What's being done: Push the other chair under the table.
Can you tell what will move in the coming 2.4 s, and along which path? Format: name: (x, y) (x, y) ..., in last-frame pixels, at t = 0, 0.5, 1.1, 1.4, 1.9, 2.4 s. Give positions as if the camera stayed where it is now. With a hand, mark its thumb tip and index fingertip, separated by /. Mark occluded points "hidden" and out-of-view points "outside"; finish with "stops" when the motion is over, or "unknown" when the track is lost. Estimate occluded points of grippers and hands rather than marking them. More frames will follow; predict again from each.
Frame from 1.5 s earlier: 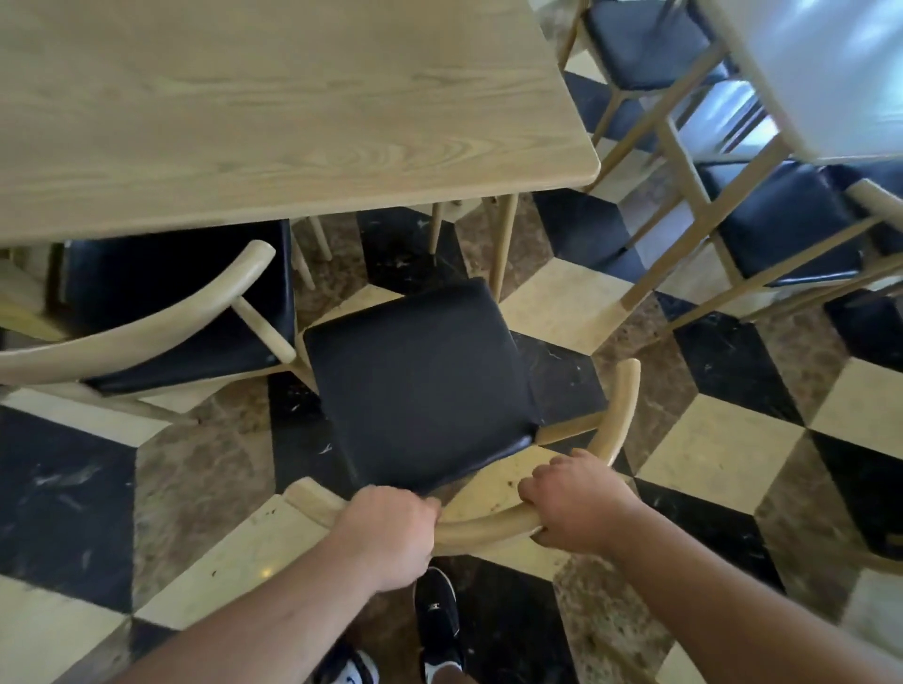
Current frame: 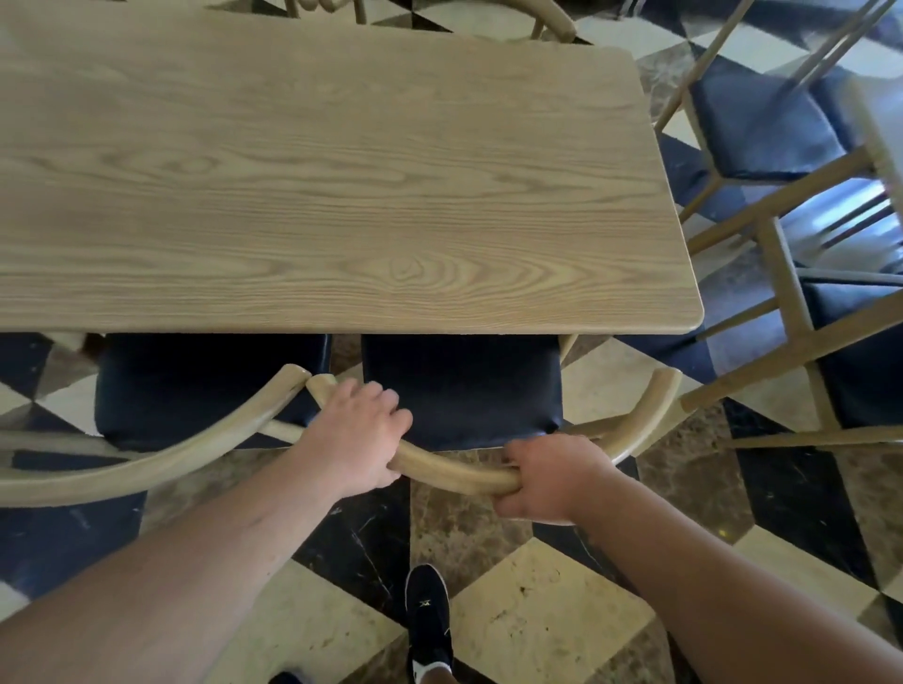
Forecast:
wooden chair with black seat: (466, 405) (427, 404) (415, 395) (413, 391) (410, 394) (418, 390)
wooden chair with black seat: (205, 402) (184, 395) (174, 396) stops
left hand: (403, 467)/(401, 419) (276, 425)/(254, 411) (261, 426)/(252, 404) (264, 426)/(255, 404) stops
right hand: (495, 498)/(512, 475) (349, 434)/(371, 422) stops

